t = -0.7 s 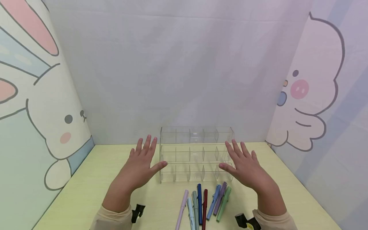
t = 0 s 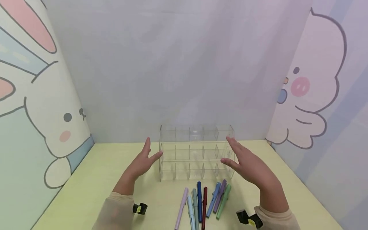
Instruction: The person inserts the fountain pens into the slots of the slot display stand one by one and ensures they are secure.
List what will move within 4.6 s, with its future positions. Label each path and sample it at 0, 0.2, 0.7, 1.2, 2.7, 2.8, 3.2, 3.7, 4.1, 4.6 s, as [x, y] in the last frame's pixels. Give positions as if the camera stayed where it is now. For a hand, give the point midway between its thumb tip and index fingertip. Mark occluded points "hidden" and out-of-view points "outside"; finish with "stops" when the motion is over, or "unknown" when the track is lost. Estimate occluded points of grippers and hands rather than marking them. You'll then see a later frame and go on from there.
light green fountain pen: [224, 202] [224, 202] [224, 202] [223, 202] [234, 198] [234, 196] [236, 184] [222, 164] [221, 154] [218, 147]
left hand: [154, 145] [155, 147] [162, 150] stops
right hand: [226, 150] [228, 151] [228, 174] [227, 192] [231, 189] [232, 188] [230, 176] [225, 152] [228, 141] [229, 135]

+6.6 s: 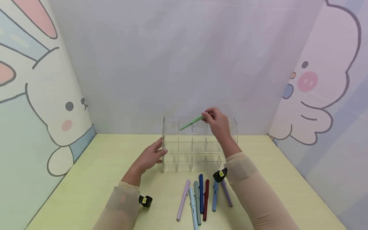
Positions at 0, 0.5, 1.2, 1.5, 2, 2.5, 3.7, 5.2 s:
dark purple fountain pen: [226, 189] [226, 189] [226, 189] [226, 189] [226, 189] [226, 189] [226, 189] [222, 165]
right hand: [204, 113] [203, 114] [200, 116] [201, 113] [206, 117] [213, 131] [225, 183] [217, 154]

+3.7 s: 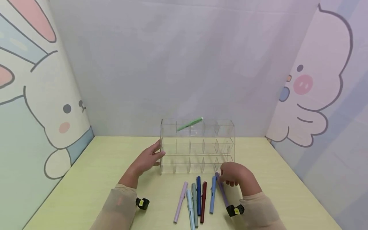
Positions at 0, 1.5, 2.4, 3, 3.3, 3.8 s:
dark purple fountain pen: [223, 190] [218, 166] [220, 148] [220, 119] [220, 115] [206, 123]
right hand: [222, 185] [214, 156] [226, 135] [230, 109] [229, 106] [216, 114]

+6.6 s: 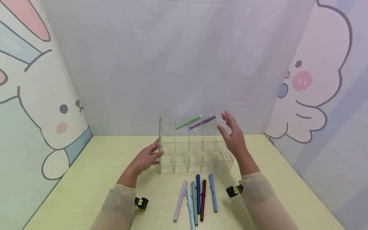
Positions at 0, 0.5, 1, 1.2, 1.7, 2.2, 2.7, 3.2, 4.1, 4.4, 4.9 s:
medium blue fountain pen: [213, 192] [213, 192] [213, 192] [213, 193] [215, 192] [221, 192] [221, 185] [219, 173] [231, 134] [238, 128] [238, 120]
right hand: [223, 119] [227, 138] [215, 179] [211, 182] [208, 184] [212, 183] [210, 175] [216, 161] [248, 129] [256, 127] [256, 118]

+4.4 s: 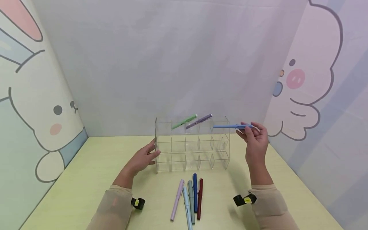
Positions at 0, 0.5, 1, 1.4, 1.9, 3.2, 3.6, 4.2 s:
medium blue fountain pen: [233, 127] [233, 118] [225, 116] [216, 120] stops
right hand: [251, 125] [251, 116] [239, 109] [230, 111] [226, 113] [232, 117] [238, 122] [224, 133]

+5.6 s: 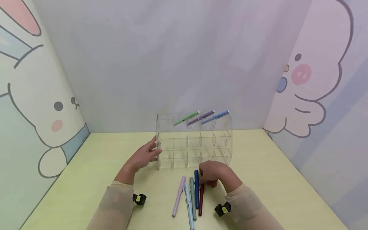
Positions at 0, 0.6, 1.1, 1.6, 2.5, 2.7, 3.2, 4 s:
dark red fountain pen: [202, 195] [206, 193] [206, 183] [201, 162] [203, 132] [200, 134] [194, 135] [189, 136]
right hand: [202, 184] [201, 180] [199, 169] [205, 148] [217, 128] [214, 130] [207, 134] [200, 134]

